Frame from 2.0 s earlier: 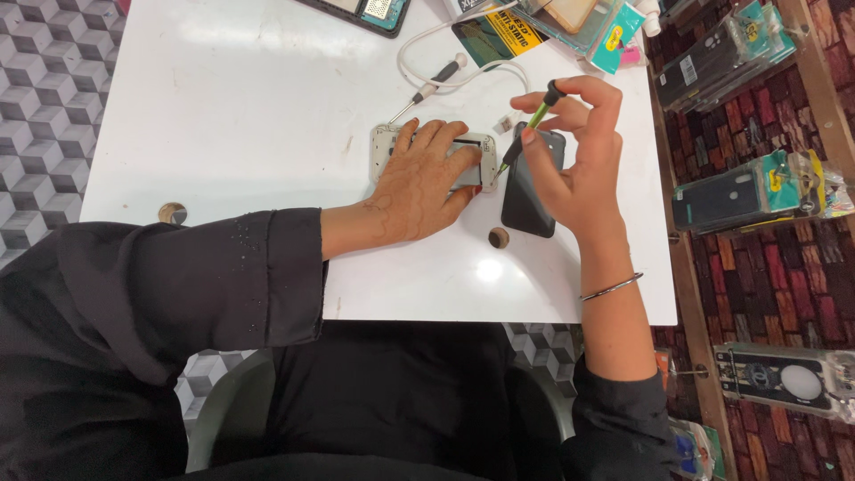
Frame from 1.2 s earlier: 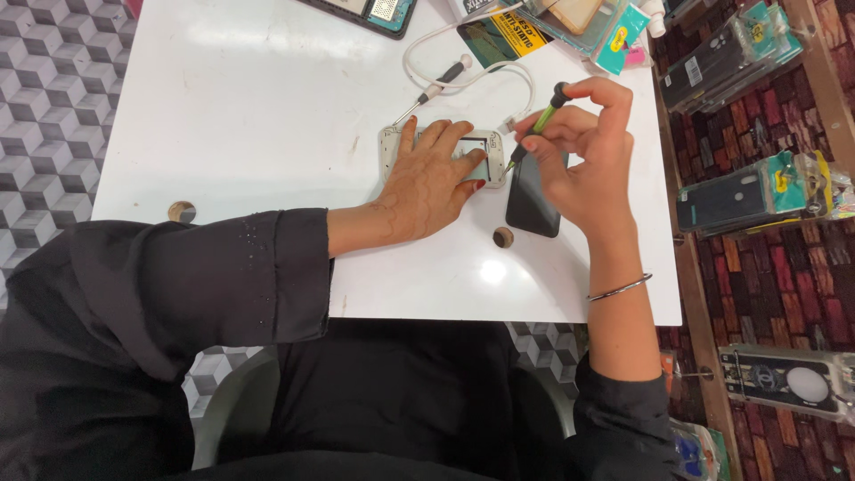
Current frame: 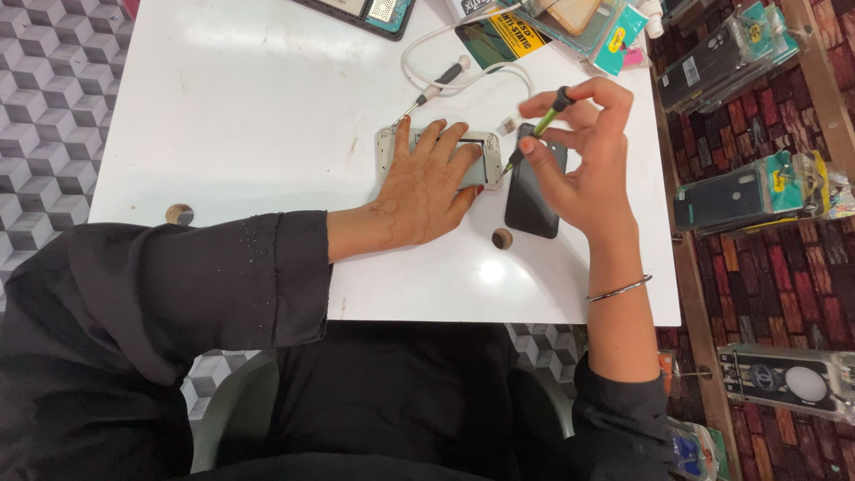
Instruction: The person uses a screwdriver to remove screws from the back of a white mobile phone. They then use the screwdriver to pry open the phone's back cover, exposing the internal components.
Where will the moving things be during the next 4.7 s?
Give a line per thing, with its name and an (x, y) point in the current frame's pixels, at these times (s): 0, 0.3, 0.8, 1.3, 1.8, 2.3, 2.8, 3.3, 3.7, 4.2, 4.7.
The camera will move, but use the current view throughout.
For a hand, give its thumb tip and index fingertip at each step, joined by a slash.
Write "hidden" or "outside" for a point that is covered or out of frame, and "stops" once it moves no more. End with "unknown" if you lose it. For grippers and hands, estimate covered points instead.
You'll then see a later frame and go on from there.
white phone with exposed back: (440, 158) (438, 159) (437, 159) (438, 159) (439, 159) (439, 159) (438, 159) (438, 157) (438, 157) (435, 159) (437, 207)
green and black screwdriver: (532, 136) (532, 141) (540, 141) (539, 138) (539, 139) (538, 141) (535, 142) (534, 139) (534, 140) (538, 142) (546, 123)
right hand: (524, 138)/(574, 109) (521, 143)/(573, 105) (523, 146)/(587, 106) (525, 130)/(582, 95) (526, 140)/(582, 105) (526, 142)/(585, 110) (535, 135)/(579, 119) (539, 127)/(574, 108) (551, 127)/(578, 112) (537, 123)/(581, 108) (550, 107)/(594, 103)

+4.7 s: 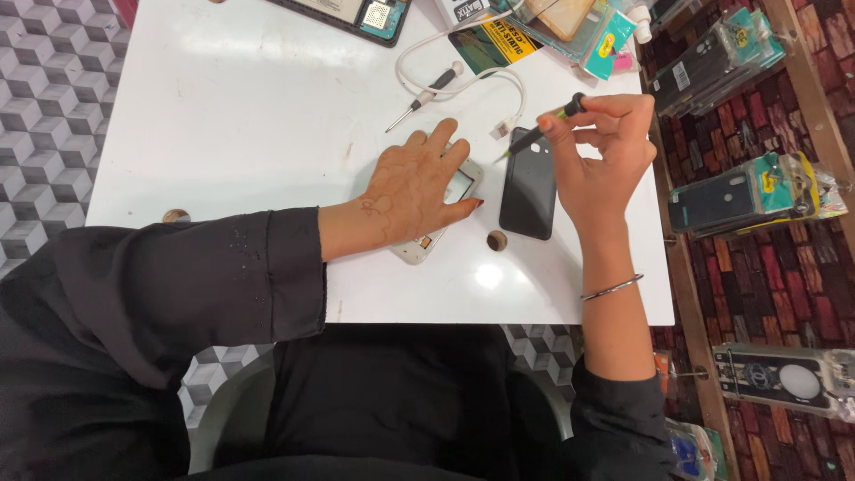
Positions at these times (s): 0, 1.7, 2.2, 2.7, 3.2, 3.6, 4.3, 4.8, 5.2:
white phone with exposed back: (436, 211) (444, 225) (447, 208) (447, 192) (447, 193) (442, 198) stops
green and black screwdriver: (541, 128) (623, 84) (713, 72) (724, 54) (736, 34) (562, 88) (530, 107) stops
left hand: (475, 208)/(461, 156) (460, 263)/(473, 206) (468, 247)/(466, 194) (474, 232)/(458, 194) (473, 234)/(459, 196) (472, 236)/(457, 200) (469, 240)/(465, 200) (469, 242)/(461, 212) (469, 243)/(465, 212)
right hand: (545, 113)/(587, 108) (611, 96)/(651, 69) (760, 32)/(743, 23) unknown

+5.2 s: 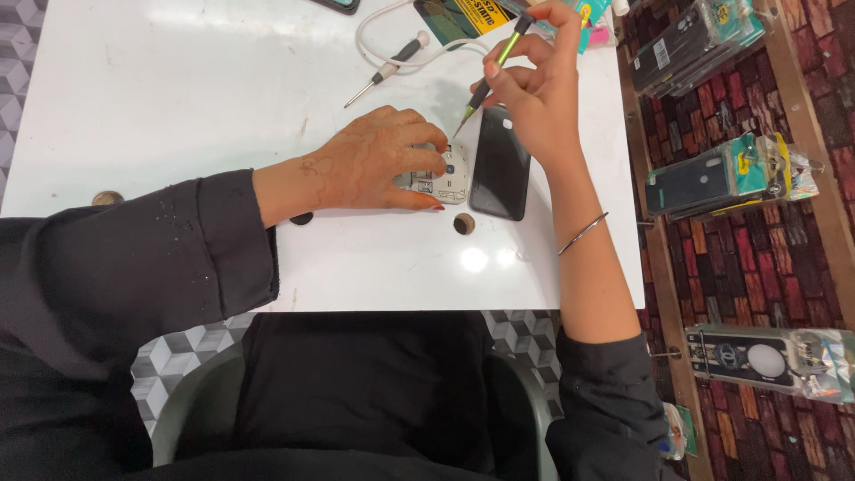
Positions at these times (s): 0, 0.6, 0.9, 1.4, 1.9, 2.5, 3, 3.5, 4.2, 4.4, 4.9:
green and black screwdriver: (490, 76) (499, 83) (499, 82) (499, 82) (499, 82) (499, 80) (498, 83) (496, 91) (501, 91) stops
right hand: (488, 67)/(530, 12) (513, 58)/(537, 17) (507, 60)/(536, 34) (510, 59)/(539, 35) (508, 60)/(538, 36) (512, 55)/(538, 32) (507, 62)/(535, 34) (506, 70)/(532, 46) (520, 65)/(536, 50) (523, 61)/(534, 45) (517, 62)/(538, 40)

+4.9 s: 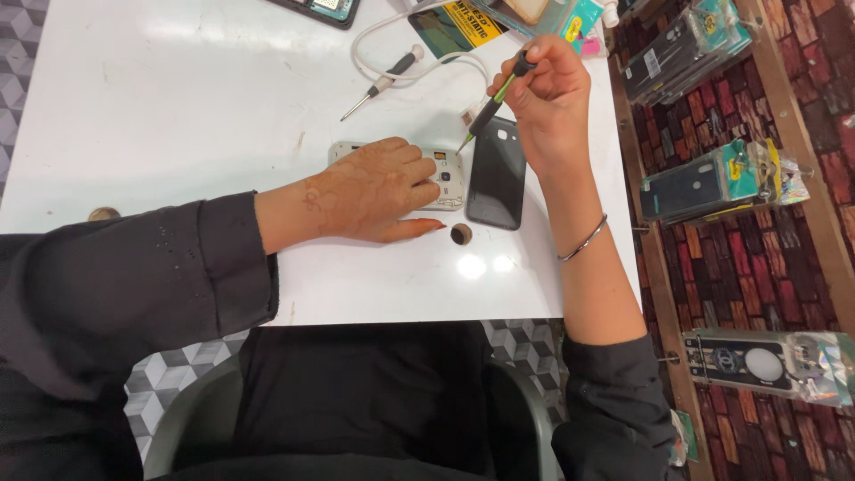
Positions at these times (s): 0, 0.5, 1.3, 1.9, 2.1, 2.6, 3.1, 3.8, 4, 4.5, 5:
left hand: (431, 229)/(417, 202) (427, 223)/(420, 203) (432, 222)/(423, 198) (431, 225)/(423, 201) (430, 225)/(422, 201) (430, 224)/(419, 195) (430, 223)/(425, 192) stops
right hand: (508, 80)/(528, 59) (503, 80)/(528, 51) (512, 69)/(536, 50) (490, 96)/(531, 59) (500, 99)/(535, 65) (471, 96)/(527, 43) (468, 113)/(512, 59) (468, 110)/(509, 58) (481, 108)/(517, 62) (481, 100)/(516, 51) (485, 103)/(524, 52)

